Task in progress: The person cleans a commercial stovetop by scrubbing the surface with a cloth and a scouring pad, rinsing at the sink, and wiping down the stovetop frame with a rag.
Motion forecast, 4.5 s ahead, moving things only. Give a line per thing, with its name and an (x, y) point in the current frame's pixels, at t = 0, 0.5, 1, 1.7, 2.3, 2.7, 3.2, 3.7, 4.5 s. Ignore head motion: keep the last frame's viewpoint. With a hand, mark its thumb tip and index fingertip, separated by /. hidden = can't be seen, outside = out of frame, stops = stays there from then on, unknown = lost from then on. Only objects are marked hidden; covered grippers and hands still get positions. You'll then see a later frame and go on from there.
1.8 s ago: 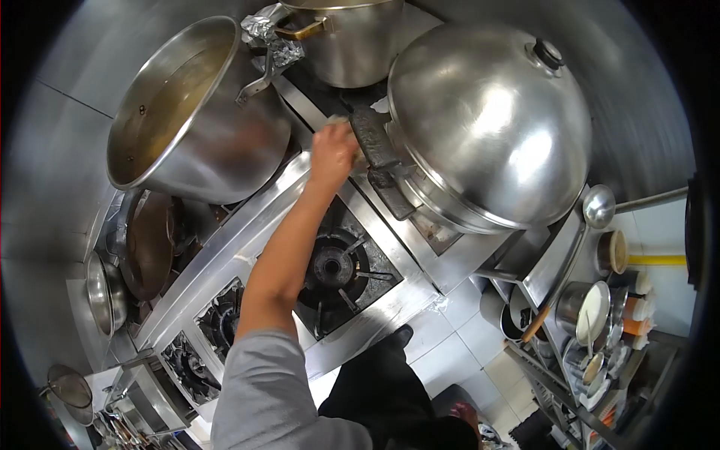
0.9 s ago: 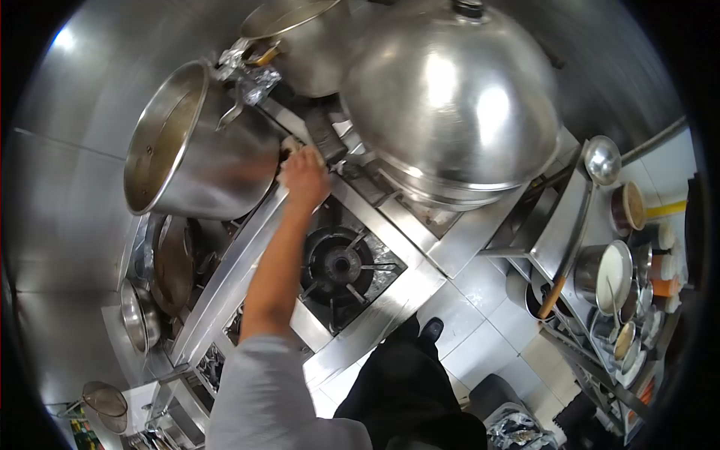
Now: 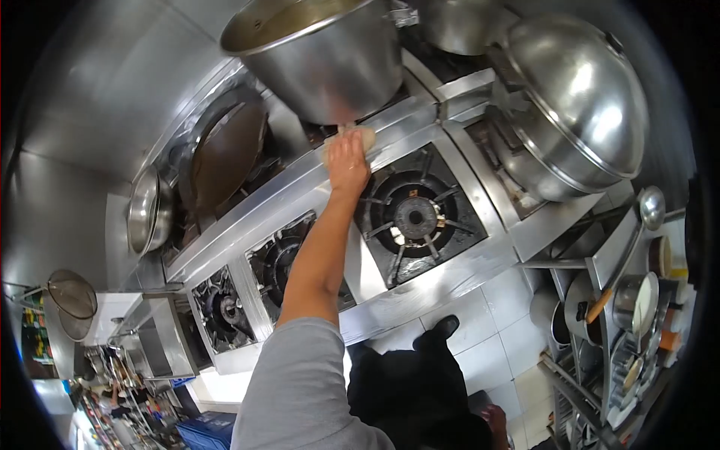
beige cleaning rag: (352, 138) (208, 234) (175, 304) (192, 281) (260, 224) (240, 225) (380, 148) (432, 123) (338, 177)
left hand: (361, 153)/(359, 129) (221, 247)/(207, 231) (179, 309)/(172, 299) (189, 282)/(183, 280) (272, 221)/(254, 224) (245, 218)/(239, 217) (383, 155)/(378, 145) (432, 142)/(439, 137) (331, 195)/(336, 189)
right hand: (492, 406)/(489, 403) (442, 420)/(441, 417) (398, 419)/(401, 417) (402, 430)/(399, 431) (434, 405)/(433, 404) (438, 419)/(436, 418) (444, 419)/(441, 418) (438, 411)/(435, 408) (438, 414)/(436, 412)

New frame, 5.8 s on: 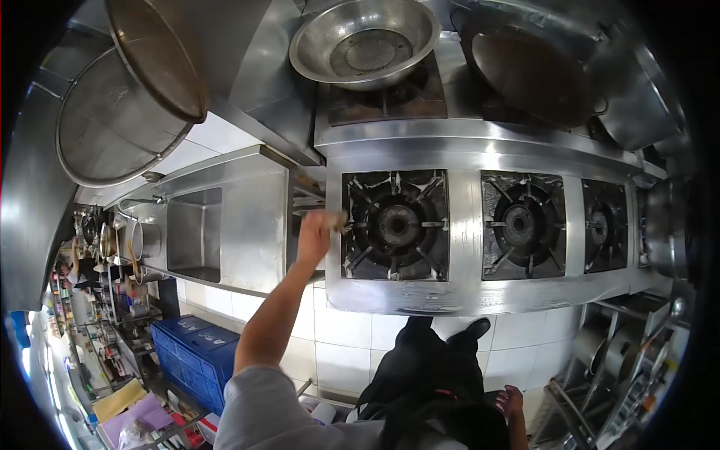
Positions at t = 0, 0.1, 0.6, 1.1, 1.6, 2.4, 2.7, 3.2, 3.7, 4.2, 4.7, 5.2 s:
beige cleaning rag: (332, 222) (340, 179) (344, 179) (350, 206) (324, 220) (339, 235) (324, 270) (337, 284) (336, 277) (364, 288) (379, 295) (358, 292)
left hand: (326, 228)/(333, 219) (336, 187)/(341, 178) (345, 187)/(346, 183) (349, 219)/(353, 216) (319, 229)/(326, 223) (340, 250)/(350, 245) (321, 284)/(334, 277) (340, 295)/(344, 286) (340, 299)/(341, 281) (388, 292)/(381, 272) (403, 292)/(403, 275) (366, 299)/(355, 287)
right hand: (508, 387)/(506, 387) (511, 389)/(509, 388) (509, 410)/(507, 407) (520, 399)/(517, 397) (517, 406)/(515, 403) (517, 387)/(516, 382) (529, 382)/(527, 377) (532, 392)/(531, 386) (531, 387)/(528, 384) (532, 384)/(530, 378) (562, 386)/(559, 385) (546, 413)/(543, 410)

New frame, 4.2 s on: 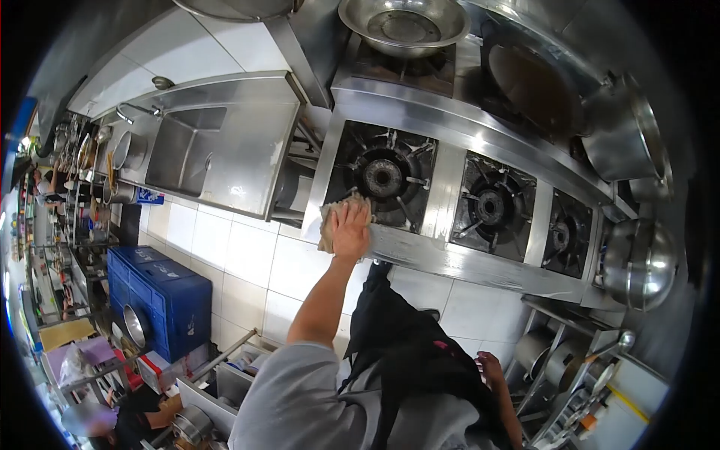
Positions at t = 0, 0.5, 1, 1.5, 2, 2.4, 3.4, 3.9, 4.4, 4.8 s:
beige cleaning rag: (343, 222) (357, 229) (335, 226) (402, 248) (401, 240) (479, 263) (380, 140) (414, 131) (418, 144) (451, 154)
left hand: (364, 230)/(362, 210) (379, 232)/(383, 216) (342, 235)/(334, 220) (399, 249)/(405, 239) (417, 257)/(407, 236) (471, 267)/(479, 252) (383, 147)/(388, 136) (409, 148)/(420, 141) (420, 150)/(430, 145) (452, 168)/(461, 165)
right hand: (480, 358)/(478, 353) (507, 372)/(504, 370) (486, 399)/(483, 397) (506, 377)/(505, 372) (493, 395)/(493, 391) (506, 380)/(503, 377) (499, 362)/(496, 358) (502, 360)/(499, 356) (502, 364)/(501, 360) (496, 366)/(494, 363)

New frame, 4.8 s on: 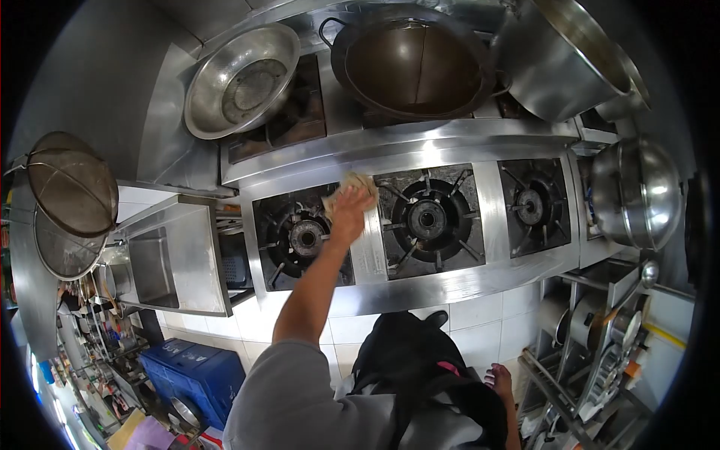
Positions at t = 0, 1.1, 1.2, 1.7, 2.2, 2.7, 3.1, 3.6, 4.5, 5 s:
beige cleaning rag: (353, 192) (372, 212) (372, 211) (365, 188) (369, 270) (376, 264) (385, 292) (422, 291) (558, 262) (372, 171)
left hand: (360, 207)/(370, 198) (380, 224)/(393, 219) (384, 220)/(398, 219) (363, 194)/(375, 190) (377, 275)/(385, 274) (384, 273)/(400, 266) (393, 297)/(394, 279) (431, 299)/(420, 284) (560, 266)/(556, 248) (377, 179)/(377, 171)
right hand: (493, 370)/(492, 366) (493, 366)/(491, 362) (493, 366)/(491, 363) (495, 376)/(493, 373) (497, 364)/(496, 359) (493, 372)/(491, 368) (526, 363)/(524, 358) (534, 388)/(532, 385) (514, 407)/(511, 404) (559, 350)/(557, 347)

